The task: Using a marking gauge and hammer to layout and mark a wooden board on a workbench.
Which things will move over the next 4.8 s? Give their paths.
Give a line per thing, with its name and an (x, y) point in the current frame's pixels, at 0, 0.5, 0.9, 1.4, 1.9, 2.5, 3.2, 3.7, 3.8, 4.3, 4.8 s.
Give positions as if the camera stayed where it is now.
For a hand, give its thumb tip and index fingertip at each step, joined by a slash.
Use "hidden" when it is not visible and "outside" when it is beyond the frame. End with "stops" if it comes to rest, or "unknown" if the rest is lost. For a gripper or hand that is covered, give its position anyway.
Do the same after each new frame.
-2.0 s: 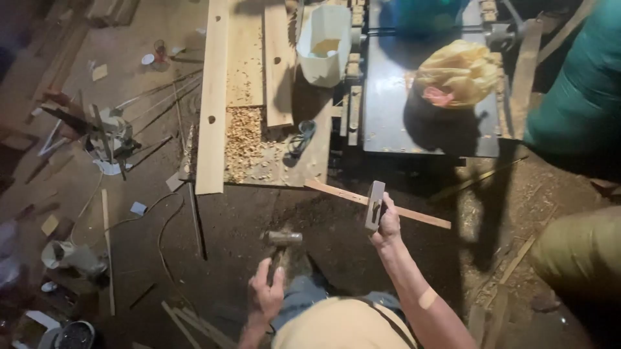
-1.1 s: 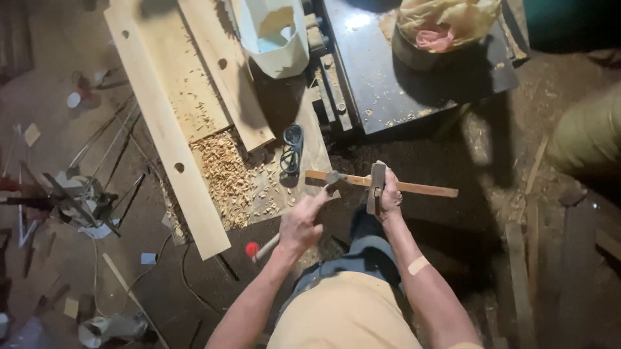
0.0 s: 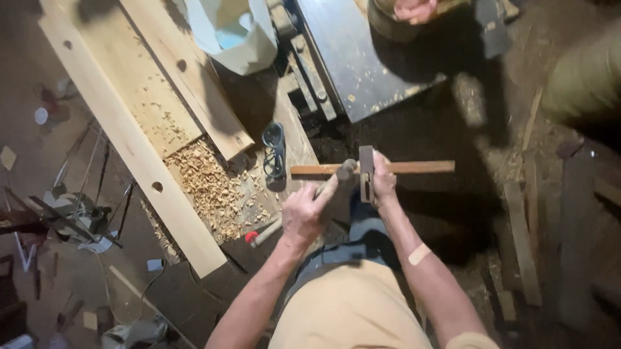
wooden marking gauge: (367, 172) (366, 167) (361, 166) (411, 163) (414, 164) (396, 187) (338, 177) (335, 157) (338, 159) (284, 165) (266, 162)
hammer with red-tipped handle: (312, 197) (309, 197) (307, 193) (261, 216) (265, 229) (263, 246) (190, 259) (166, 231) (185, 218) (235, 190) (231, 184)
left hand: (324, 194)/(336, 178) (323, 196)/(335, 180) (323, 188)/(336, 173) (270, 221)/(266, 207) (275, 230)/(265, 216) (271, 251)/(256, 227) (201, 265)/(176, 243) (160, 229)/(144, 201) (182, 207)/(163, 185) (226, 173)/(209, 162) (193, 211)/(207, 198)
right hand: (377, 151)/(368, 164) (372, 145)/(363, 156) (368, 145)/(363, 153) (430, 143)/(410, 152) (434, 153)/(404, 151) (404, 169)/(386, 154) (339, 165)/(334, 165) (331, 141)/(300, 151) (350, 137)/(320, 153) (296, 141)/(278, 156) (271, 133)/(257, 127)

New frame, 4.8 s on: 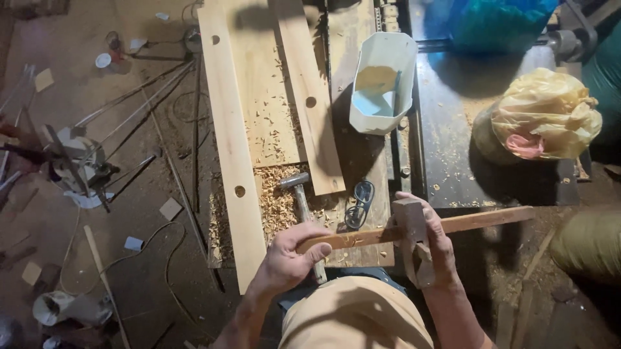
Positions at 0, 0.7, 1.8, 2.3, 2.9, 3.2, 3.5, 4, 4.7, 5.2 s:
wooden marking gauge: (411, 233) (407, 265) (434, 243) (438, 241) (342, 243) (243, 272) (147, 281) (156, 200) (194, 102) (164, 106)
left hand: (329, 247)/(334, 236) (338, 250)/(340, 235) (319, 338)/(329, 315) outside (325, 268)/(317, 235) (222, 286)/(221, 264) (114, 302)/(141, 288) (127, 228)/(140, 177) (193, 108)/(213, 91) (156, 102)/(190, 96)
right hand: (429, 212)/(398, 195) (393, 276)/(394, 230) (454, 246)/(420, 191) (454, 216)/(425, 191) (357, 218)/(331, 227) (263, 252)/(243, 251) (160, 295)/(190, 250) (165, 209)/(185, 189) (188, 195)/(215, 193) (141, 136)/(197, 153)

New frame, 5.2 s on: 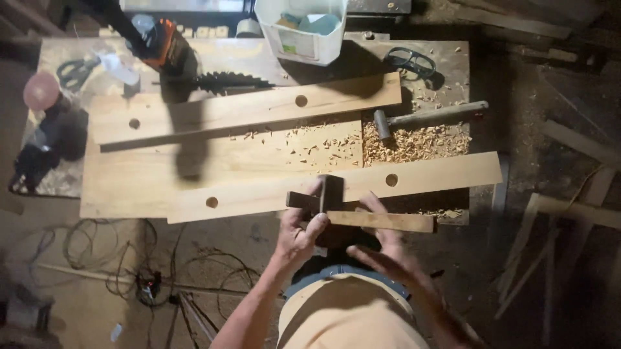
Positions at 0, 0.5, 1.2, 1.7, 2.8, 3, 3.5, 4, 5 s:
wooden marking gauge: (328, 206) (325, 184) (313, 195) (313, 188) (311, 195) (315, 202) (296, 215) (303, 213) (327, 215)
left hand: (324, 213)/(318, 176) (311, 178)/(318, 155) (299, 189)/(287, 169) (310, 188)/(310, 193) (301, 206)/(311, 202) (279, 219)/(319, 198) (290, 219)/(312, 204) (287, 208)/(320, 208) (314, 210)/(353, 214)
right hand: (346, 254)/(366, 195) (319, 197)/(327, 166) (310, 212)/(311, 182) (308, 200)/(311, 170) (328, 221)/(324, 194) (335, 227)/(324, 213) (364, 238)/(343, 223) (356, 214)/(335, 216) (354, 217)/(344, 205)

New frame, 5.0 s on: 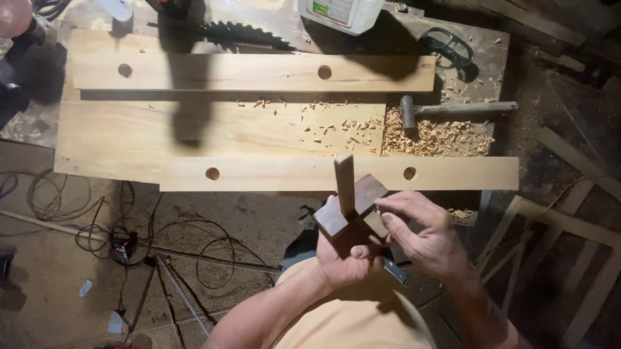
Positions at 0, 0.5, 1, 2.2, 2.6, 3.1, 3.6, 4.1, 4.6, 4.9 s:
wooden marking gauge: (351, 207) (343, 206) (343, 206) (346, 221) (352, 209) (353, 179) (368, 180) (538, 250) (461, 258) (444, 257)
hammer with red-tipped handle: (451, 109) (451, 109) (451, 109) (451, 109) (451, 109) (451, 109) (451, 109) (451, 109) (472, 100) (473, 167)
left hand: (333, 198)/(378, 210) (329, 198)/(368, 204) (319, 198)/(371, 197) (352, 235)/(336, 198) (351, 218)/(347, 190) (341, 210)/(337, 200) (345, 265)/(347, 257) (456, 147)/(445, 136) (465, 105)/(445, 103) (444, 187)/(466, 131)
right hand: (385, 215)/(375, 201) (370, 206)/(358, 201) (372, 214)/(361, 195) (368, 231)/(356, 200) (340, 220)/(349, 221) (357, 181)/(356, 174) (376, 180)/(378, 189) (542, 258)/(531, 232) (473, 262)/(467, 243) (456, 254)/(454, 235)

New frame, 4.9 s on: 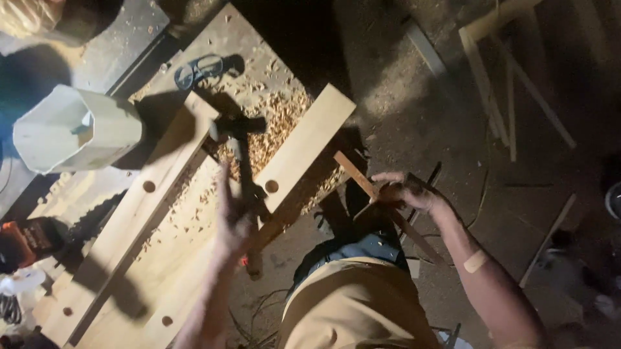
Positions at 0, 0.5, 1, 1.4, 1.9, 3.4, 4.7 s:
wooden marking gauge: (379, 202) (374, 199) (374, 196) (384, 202) (359, 230) (203, 142) (228, 130)
hammer with red-tipped handle: (245, 179) (321, 218) (334, 217) (317, 223) (193, 232) (152, 244) (185, 234)
left hand: (257, 204)/(218, 157) (325, 228)/(336, 206) (328, 220)/(348, 201) (320, 234)/(326, 215) (207, 236)/(198, 213) (197, 149)/(203, 148) (221, 220)/(212, 211)
right hand: (382, 191)/(372, 174) (377, 192)/(372, 178) (372, 190)/(374, 185) (382, 189)/(381, 186) (378, 226)/(368, 192) (208, 136)/(199, 128) (250, 136)/(227, 136)

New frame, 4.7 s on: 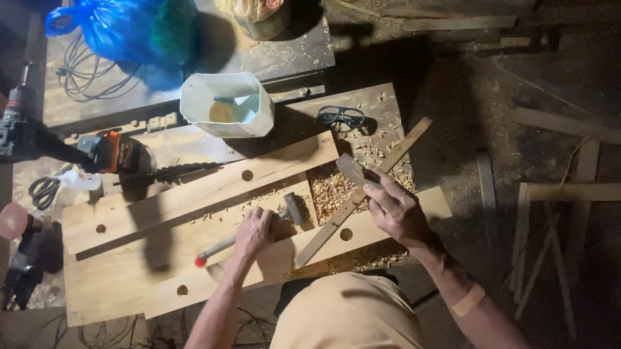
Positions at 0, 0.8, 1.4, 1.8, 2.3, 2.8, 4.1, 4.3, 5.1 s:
wooden marking gauge: (362, 184) (364, 175) (368, 174) (362, 173) (362, 157) (357, 162) (354, 174) (350, 177) (324, 205)
hammer with red-tipped handle: (254, 231) (293, 220) (248, 230) (246, 239) (247, 241) (244, 242) (241, 231) (237, 233) (224, 241)
left hand: (273, 230)/(271, 219) (298, 222)/(302, 212) (261, 231)/(258, 211) (259, 238)/(257, 221) (259, 241)/(258, 223) (257, 240)/(255, 220) (257, 224)/(258, 206) (259, 229)/(261, 214) (309, 236)/(313, 219)
right hand: (373, 197)/(362, 190) (373, 194)/(355, 182) (378, 171)/(378, 162) (376, 168)/(379, 170) (373, 171)/(378, 158) (363, 179)/(367, 165) (363, 169)/(371, 163) (362, 171)/(368, 166) (346, 190)/(339, 189)

